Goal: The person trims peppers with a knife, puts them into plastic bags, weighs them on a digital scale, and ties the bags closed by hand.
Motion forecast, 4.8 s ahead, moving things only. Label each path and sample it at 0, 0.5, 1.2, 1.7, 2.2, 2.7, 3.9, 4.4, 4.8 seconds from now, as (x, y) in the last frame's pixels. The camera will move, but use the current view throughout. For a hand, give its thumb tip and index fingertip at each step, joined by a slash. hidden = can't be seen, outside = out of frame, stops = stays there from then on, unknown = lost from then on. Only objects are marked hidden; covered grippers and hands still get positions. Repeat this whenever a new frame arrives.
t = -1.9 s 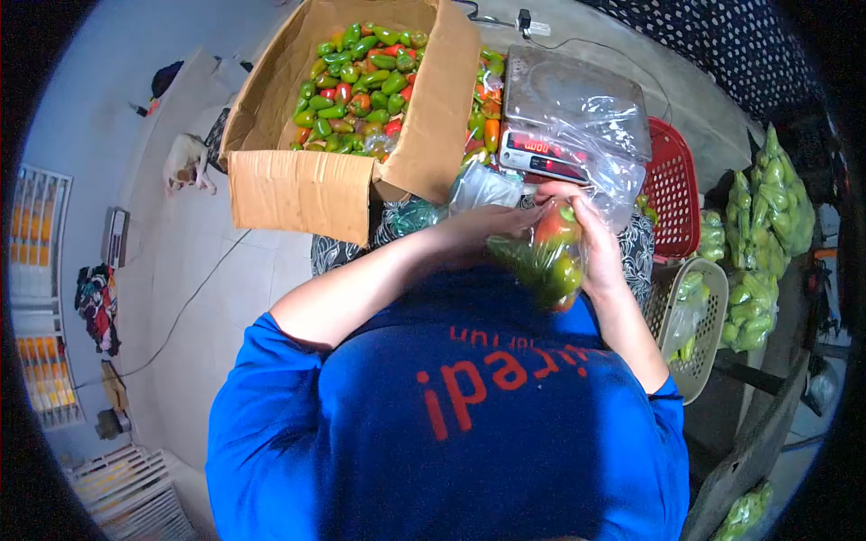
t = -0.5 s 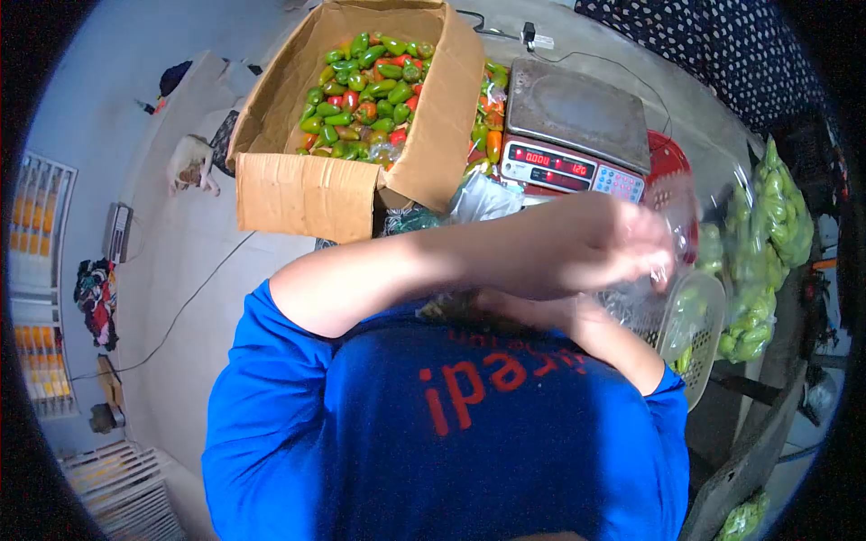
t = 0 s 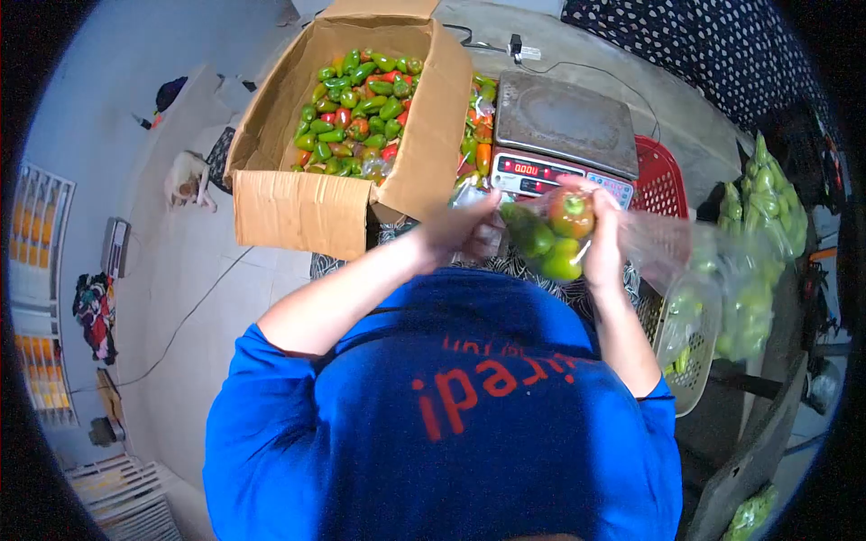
clear plastic bag of peppers: (552, 234) (565, 221) (551, 256) (538, 209) (552, 253) (548, 241) (534, 323) (575, 315) (496, 71)
left hand: (488, 191)/(522, 220) (530, 253)/(559, 199) (534, 279)/(546, 223) (517, 243)/(519, 185) (542, 299)/(549, 238) (520, 220)/(524, 185) (525, 266)/(529, 244) (514, 248)/(514, 243) (483, 107)/(475, 103)
right hand: (606, 188)/(563, 181) (580, 208)/(557, 178) (612, 214)/(582, 165) (600, 199)/(561, 170) (622, 209)/(575, 167) (607, 201)/(565, 168) (524, 265)/(506, 271) (584, 263)/(550, 243) (520, 134)/(510, 82)

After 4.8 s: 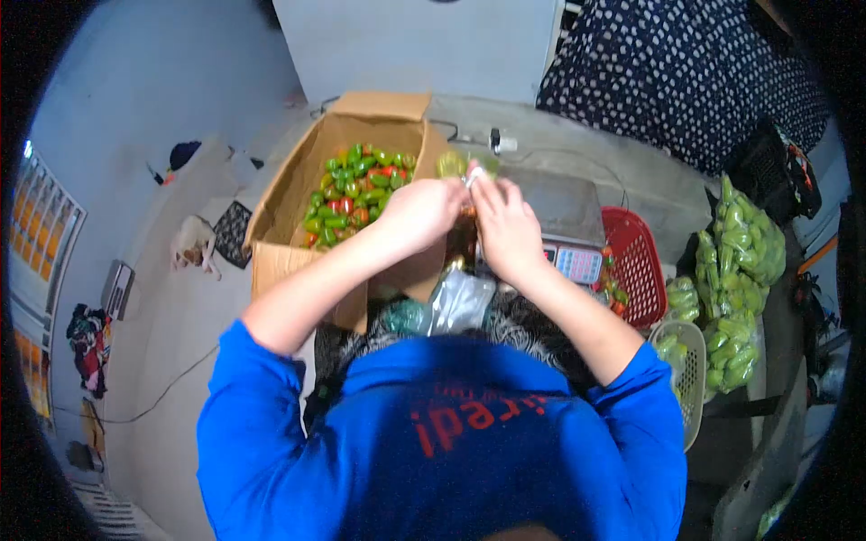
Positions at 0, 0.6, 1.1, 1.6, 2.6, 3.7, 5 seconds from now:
clear plastic bag of peppers: (467, 173) (480, 250) (484, 258) (465, 305) (459, 332) (494, 389) (514, 368)
left hand: (458, 202)/(453, 199) (460, 291)/(488, 263) (470, 229)/(459, 230) (437, 256)/(436, 249) (479, 282)/(480, 271) (466, 320)/(474, 313) (534, 328)/(522, 323)
right hand: (487, 220)/(477, 181) (513, 284)/(503, 270) (514, 233)/(518, 229) (502, 278)/(503, 267) (505, 306)/(500, 291) (521, 365)/(513, 339) (534, 330)/(542, 326)

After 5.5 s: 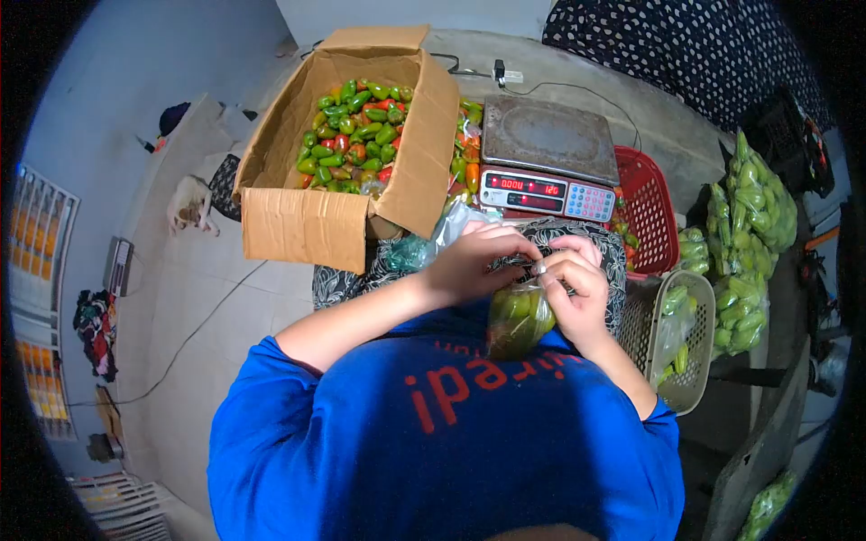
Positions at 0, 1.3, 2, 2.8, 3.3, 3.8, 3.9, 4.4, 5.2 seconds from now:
clear plastic bag of peppers: (520, 318) (512, 315) (520, 314) (517, 316) (516, 317) (517, 316) (516, 316) (507, 321) (496, 314)
left hand: (523, 277)/(530, 258) (508, 271)/(512, 263) (515, 275)/(517, 275) (512, 270)/(511, 264) (510, 268)/(503, 262) (514, 272)/(517, 262) (512, 275)/(514, 264) (503, 267)/(500, 260) (508, 257)/(510, 252)
right hand: (544, 281)/(547, 280) (527, 272)/(524, 276) (539, 264)/(535, 266) (520, 275)/(520, 271) (520, 278)/(520, 273) (530, 270)/(528, 272) (529, 271)/(526, 269) (514, 279)/(503, 284) (514, 272)/(500, 266)

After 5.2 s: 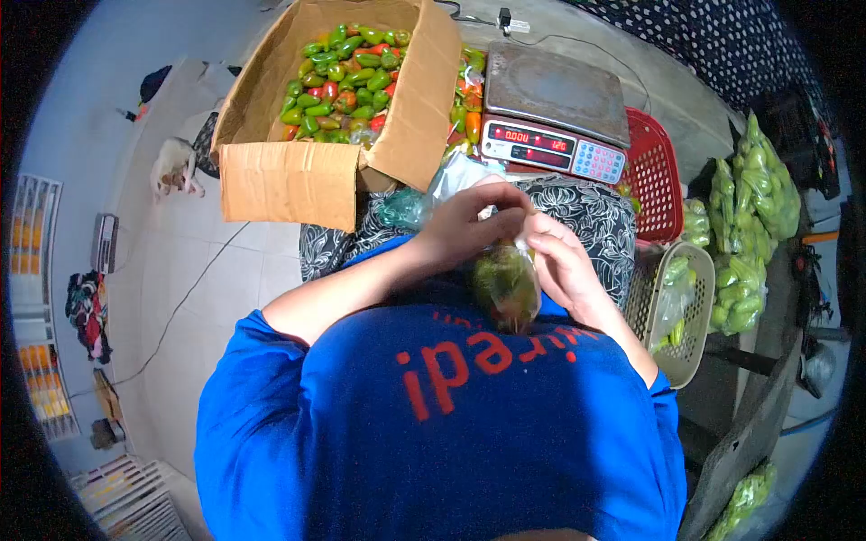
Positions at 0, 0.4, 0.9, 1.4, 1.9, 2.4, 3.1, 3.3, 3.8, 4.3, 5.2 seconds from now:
clear plastic bag of peppers: (507, 285) (512, 288) (512, 287) (508, 297) (508, 285) (518, 243) (532, 288) (517, 281) (486, 200) (418, 70) (415, 91)
left hand: (524, 221)/(524, 214) (524, 240)/(536, 227) (535, 247)/(541, 248) (540, 264)/(538, 269) (548, 275)/(550, 263) (527, 248)/(529, 234) (551, 256)/(548, 247) (533, 272)/(533, 262) (470, 189)/(470, 176) (385, 72)/(385, 74) (382, 78)/(387, 79)
right hand: (529, 239)/(514, 231) (540, 240)/(530, 217) (552, 256)/(566, 259) (555, 260)/(567, 276) (569, 252)/(580, 276) (552, 256)/(570, 279) (561, 261)/(571, 275) (547, 278)/(555, 290) (546, 168)/(554, 177) (467, 210)/(461, 194) (462, 173)/(461, 148)

